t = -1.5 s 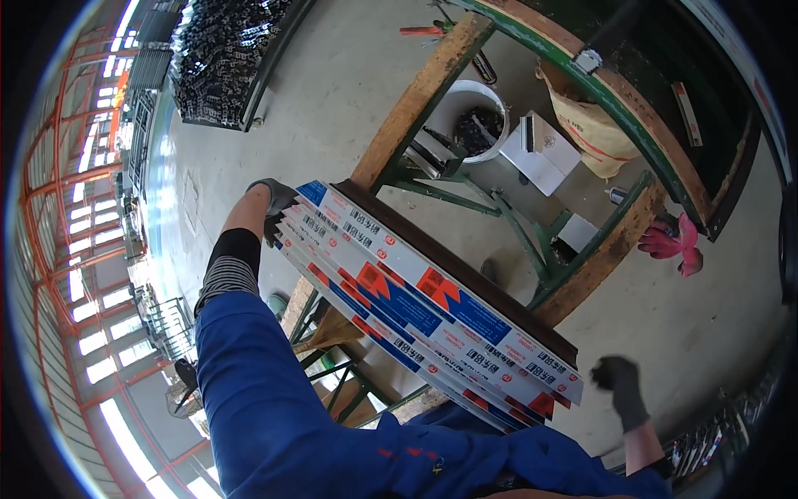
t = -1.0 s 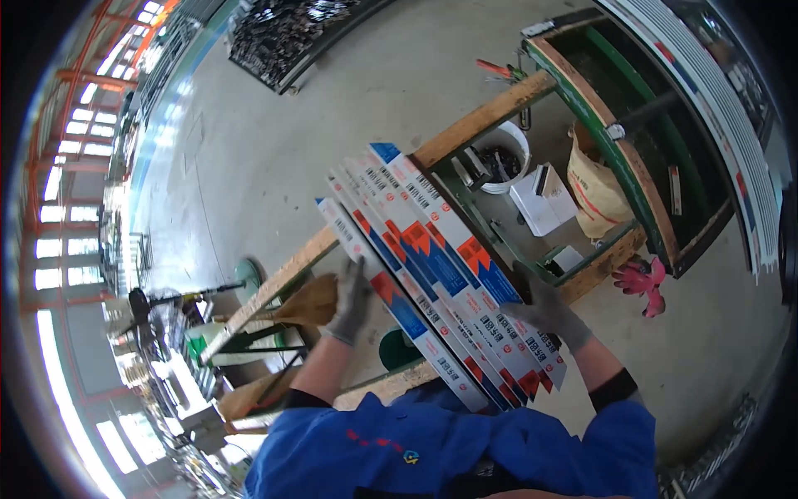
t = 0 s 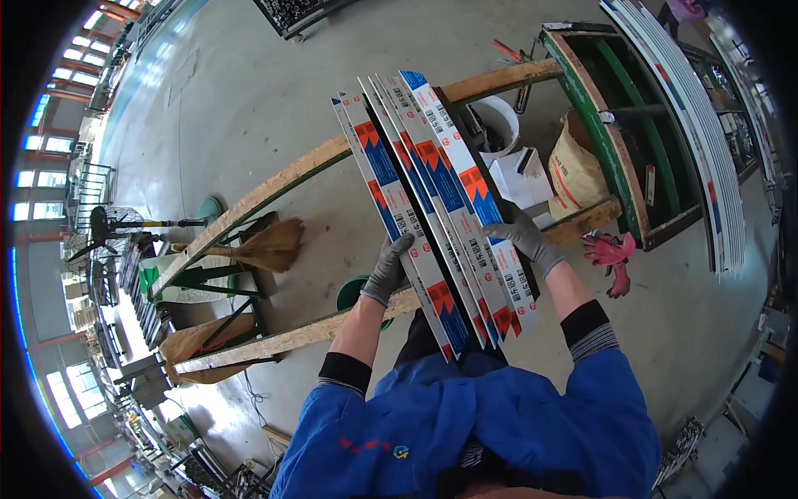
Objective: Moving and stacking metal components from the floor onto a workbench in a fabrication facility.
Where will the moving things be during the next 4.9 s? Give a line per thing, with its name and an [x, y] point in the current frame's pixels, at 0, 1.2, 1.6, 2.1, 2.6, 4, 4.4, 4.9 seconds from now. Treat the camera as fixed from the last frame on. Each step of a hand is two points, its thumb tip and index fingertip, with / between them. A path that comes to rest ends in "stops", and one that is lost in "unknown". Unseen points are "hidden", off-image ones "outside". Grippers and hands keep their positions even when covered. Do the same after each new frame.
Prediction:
bundle of film-wrapped metal profiles: [436, 206] [431, 212] [427, 211] [429, 212] [433, 214] [433, 207] [437, 212] [438, 223]
left hand: [409, 235]/[419, 223] [396, 242]/[404, 228] [395, 244]/[408, 234] [399, 244]/[411, 235] [405, 245]/[406, 225] [398, 244]/[407, 235] [399, 250]/[412, 242] [408, 251]/[413, 240]
right hand: [489, 230]/[485, 204] [447, 270]/[453, 228] [435, 266]/[440, 230] [435, 263]/[445, 226] [442, 263]/[453, 227] [495, 226]/[514, 195] [511, 222]/[529, 194] [482, 364]/[483, 357]

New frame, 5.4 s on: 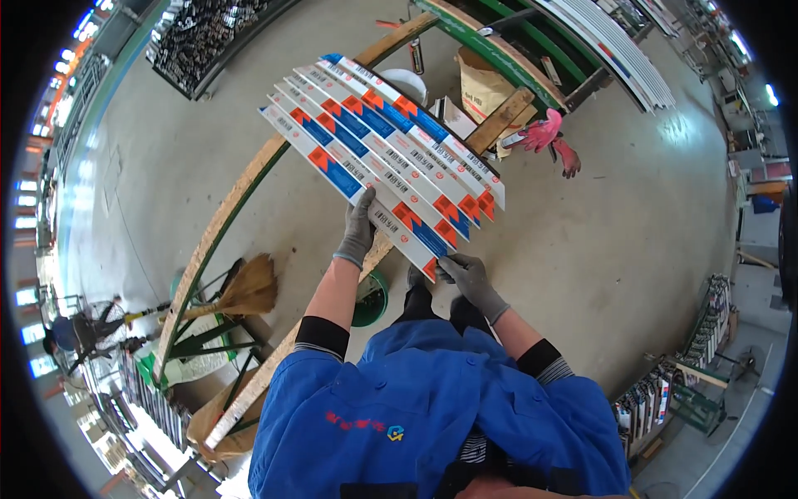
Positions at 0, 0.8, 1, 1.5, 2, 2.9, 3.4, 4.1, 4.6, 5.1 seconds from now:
bundle of film-wrapped metal profiles: [389, 152] [413, 175] stops
left hand: [370, 190]/[371, 183] [398, 310]/[395, 306] [437, 343]/[434, 342] [528, 340]/[523, 340] [591, 371]/[587, 368] [576, 458]/[573, 457] [586, 484]/[584, 481] [590, 487]/[585, 485] [572, 474]/[570, 469] [571, 479]/[570, 474]
right hand: [443, 261]/[439, 265] [533, 398]/[531, 400] [532, 423]/[530, 425] [521, 427]/[517, 423] [492, 449]/[488, 447] outside outside outside outside outside/[567, 496]

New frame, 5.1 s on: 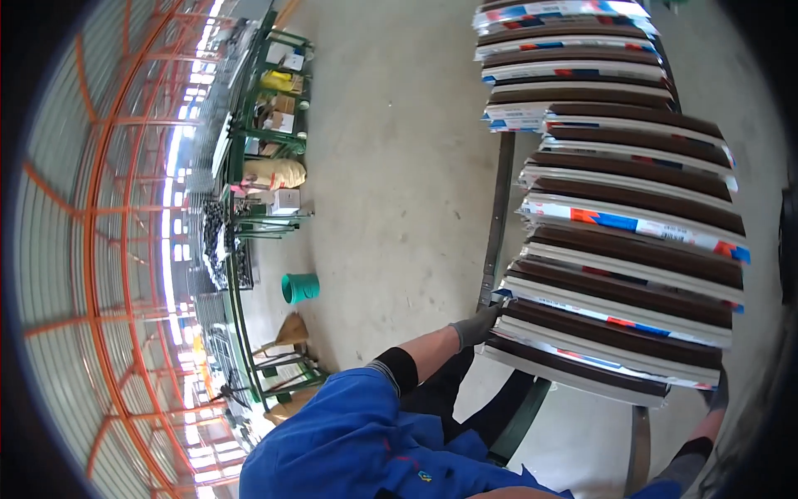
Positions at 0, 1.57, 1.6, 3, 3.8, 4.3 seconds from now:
bundle of film-wrapped metal profiles: [605, 349] [618, 365] [599, 348] [593, 393] [282, 370] [260, 351]
left hand: [508, 320]/[513, 311] [507, 305]/[522, 308] [501, 305]/[514, 305] [445, 300]/[468, 299] [276, 344]/[287, 339] [277, 381]/[275, 373]
right hand: [723, 369]/[716, 362] [729, 395]/[724, 393] [725, 386]/[719, 384] [706, 427]/[702, 410] [424, 406]/[428, 373] [285, 280]/[292, 281]

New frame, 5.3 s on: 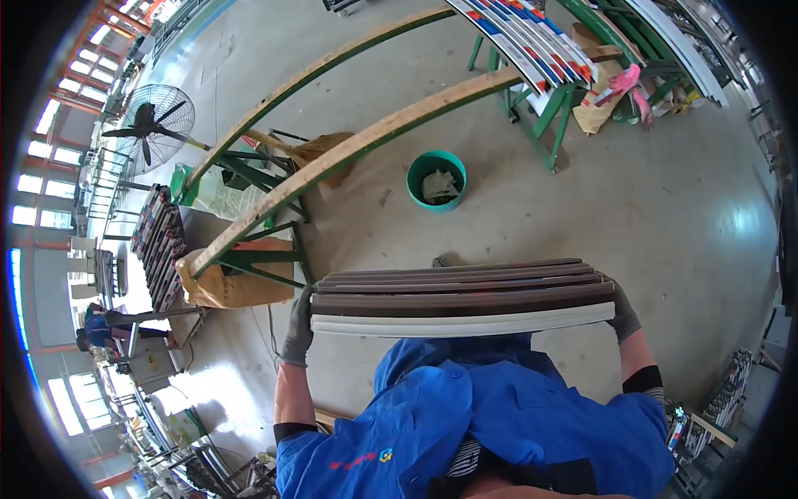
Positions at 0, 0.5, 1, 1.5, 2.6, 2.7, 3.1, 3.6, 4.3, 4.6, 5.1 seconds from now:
bundle of film-wrapped metal profiles: [464, 301] [448, 206] [427, 100] [425, 46] [437, 55] [431, 72] [437, 56] [445, 49] [442, 52] stops
left hand: [314, 308]/[312, 286] [303, 190]/[304, 164] [326, 52]/[339, 37] outside/[385, 9] outside/[392, 4] outside [422, 50]/[430, 58] [443, 45]/[436, 48] [432, 56]/[434, 59] [428, 58]/[432, 62] [427, 63]/[434, 69]
right hand: [601, 276]/[586, 268] [590, 227]/[574, 220] [535, 178]/[524, 173] [462, 114]/[467, 105] [518, 138]/[508, 145] [527, 124]/[515, 127] [508, 111]/[516, 113] [508, 107]/[518, 108] [500, 106]/[501, 110] [486, 116]/[497, 115] [487, 117]/[502, 116]

